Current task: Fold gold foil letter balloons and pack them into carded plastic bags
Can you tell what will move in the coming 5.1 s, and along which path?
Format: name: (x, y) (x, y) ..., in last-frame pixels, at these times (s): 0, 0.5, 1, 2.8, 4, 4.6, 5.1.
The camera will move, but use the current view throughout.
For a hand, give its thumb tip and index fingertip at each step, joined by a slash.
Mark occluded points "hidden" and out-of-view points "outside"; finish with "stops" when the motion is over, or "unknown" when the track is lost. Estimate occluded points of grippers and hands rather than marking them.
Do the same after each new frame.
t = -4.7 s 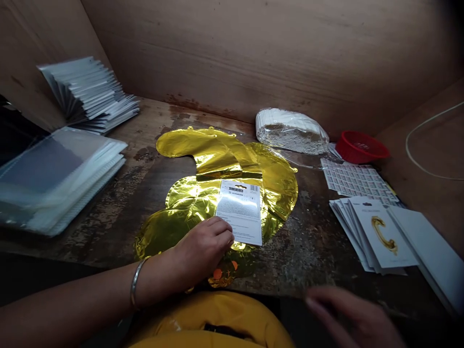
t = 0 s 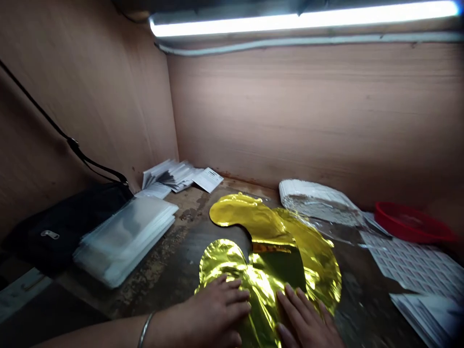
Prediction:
gold foil letter balloon: (265, 285) (274, 296) (279, 295) (268, 286) (271, 283) (259, 281) (257, 286)
left hand: (242, 342)/(254, 309) (266, 341)/(260, 344) (273, 307)/(277, 288) outside (256, 286)/(258, 272) (252, 284)/(246, 251) (254, 255)/(259, 240)
right hand: (279, 322)/(273, 295) outside/(299, 318) (311, 321)/(300, 314) (318, 311)/(312, 317) (278, 248)/(279, 253) (269, 279)/(265, 259) (264, 288)/(259, 262)

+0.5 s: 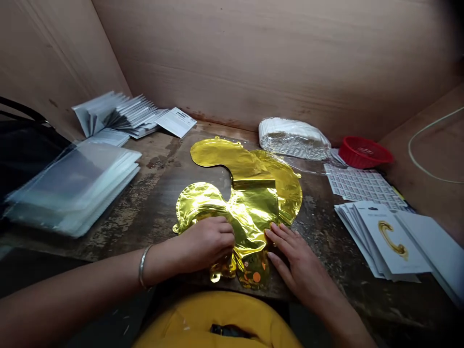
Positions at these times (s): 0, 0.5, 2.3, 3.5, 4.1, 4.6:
gold foil letter balloon: (245, 220) (248, 218) (240, 214) (243, 212) (233, 212) (231, 216)
left hand: (236, 250)/(231, 253) (241, 227)/(247, 212) (237, 256)/(240, 254) (228, 215)/(231, 205) (227, 215)/(221, 190) (228, 192)/(233, 179)
right hand: (271, 251)/(264, 232) (273, 231)/(265, 228) (280, 223)/(275, 228) (252, 185)/(253, 189) (242, 209)/(239, 195) (237, 217)/(234, 199)

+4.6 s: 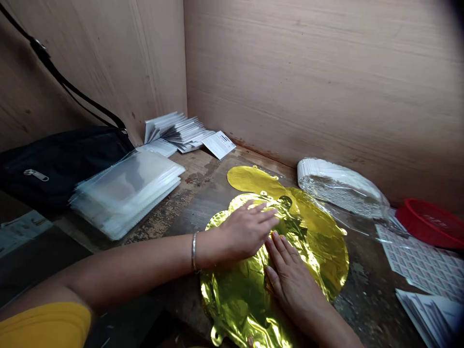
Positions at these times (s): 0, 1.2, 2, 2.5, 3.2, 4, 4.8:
gold foil letter balloon: (261, 261) (271, 270) (266, 269) (267, 265) (261, 258) (293, 262) (304, 269)
left hand: (265, 233)/(271, 218) (280, 265)/(274, 220) (279, 268)/(274, 219) (280, 272)/(275, 220) (249, 203)/(242, 195) (261, 220)/(252, 218) (259, 313)/(280, 285)
right hand: (267, 263)/(264, 239) (289, 300)/(286, 264) (273, 320)/(274, 276) (292, 284)/(291, 257) (281, 274)/(282, 251) (312, 277)/(321, 249) (322, 223)/(317, 217)

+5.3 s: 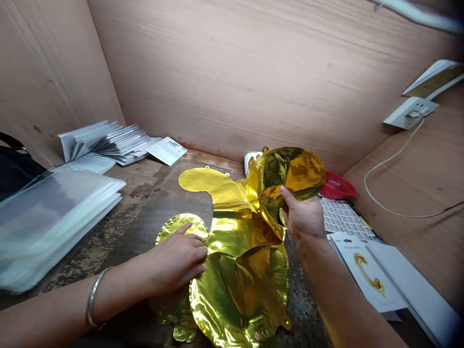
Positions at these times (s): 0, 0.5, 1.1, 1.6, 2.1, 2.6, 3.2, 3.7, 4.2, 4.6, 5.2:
gold foil letter balloon: (244, 252) (241, 257) (239, 257) (239, 255) (239, 254) (236, 257) (233, 214) (235, 211) (235, 226) (241, 297) (245, 301)
left hand: (206, 267)/(200, 271) (232, 207)/(216, 192) (207, 222)/(208, 217) (203, 221)/(206, 215) (199, 220)/(202, 214) (203, 221)/(205, 217) (186, 200)/(176, 180) (194, 172)/(192, 168) (188, 182)/(187, 168) (226, 279)/(238, 279) (217, 286)/(226, 290)

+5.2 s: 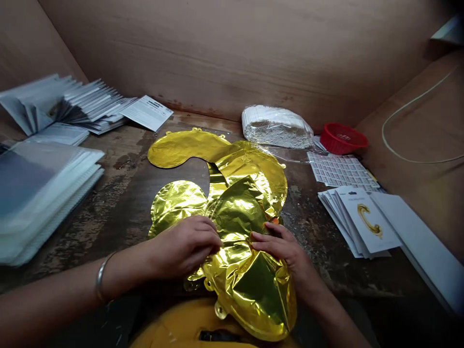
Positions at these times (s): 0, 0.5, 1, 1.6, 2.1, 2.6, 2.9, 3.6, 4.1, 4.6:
gold foil letter balloon: (244, 254) (239, 220) (238, 217) (240, 220) (235, 225) (239, 229) (241, 244) (242, 228) (246, 227) (250, 231)
left hand: (215, 245)/(225, 247) (212, 228)/(213, 199) (213, 233)/(222, 231) (248, 240)/(254, 211) (215, 246)/(222, 242) (241, 272)/(241, 272) (225, 239)/(235, 246) (226, 232)/(229, 220) (250, 240)/(259, 218) (247, 245)/(254, 216)
right hand: (261, 252)/(252, 246) (262, 227)/(264, 232) (263, 224)/(259, 212) (252, 212)/(249, 196) (252, 214)/(249, 198) (251, 261)/(236, 246) (262, 259)/(248, 250) (256, 232)/(260, 243) (258, 233)/(263, 243) (274, 278)/(280, 247)

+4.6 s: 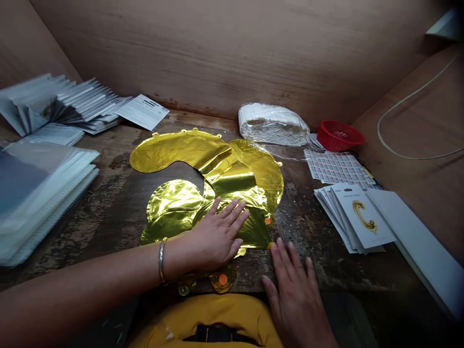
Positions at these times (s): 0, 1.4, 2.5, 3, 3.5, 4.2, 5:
gold foil letter balloon: (245, 228) (242, 225) (238, 242) (241, 226) (235, 228) (238, 220) (262, 227)
left hand: (243, 242)/(250, 213) (232, 247)/(227, 248) (223, 244)/(230, 241) (224, 227)/(224, 218) (217, 233)/(237, 222) (241, 227)/(233, 220) (265, 228)/(255, 223)
right hand: (269, 274)/(274, 243) (249, 249)/(243, 229) (258, 252)/(250, 245) (259, 234)/(260, 244) (254, 235)/(246, 217) (254, 236)/(247, 216) (279, 232)/(283, 206)

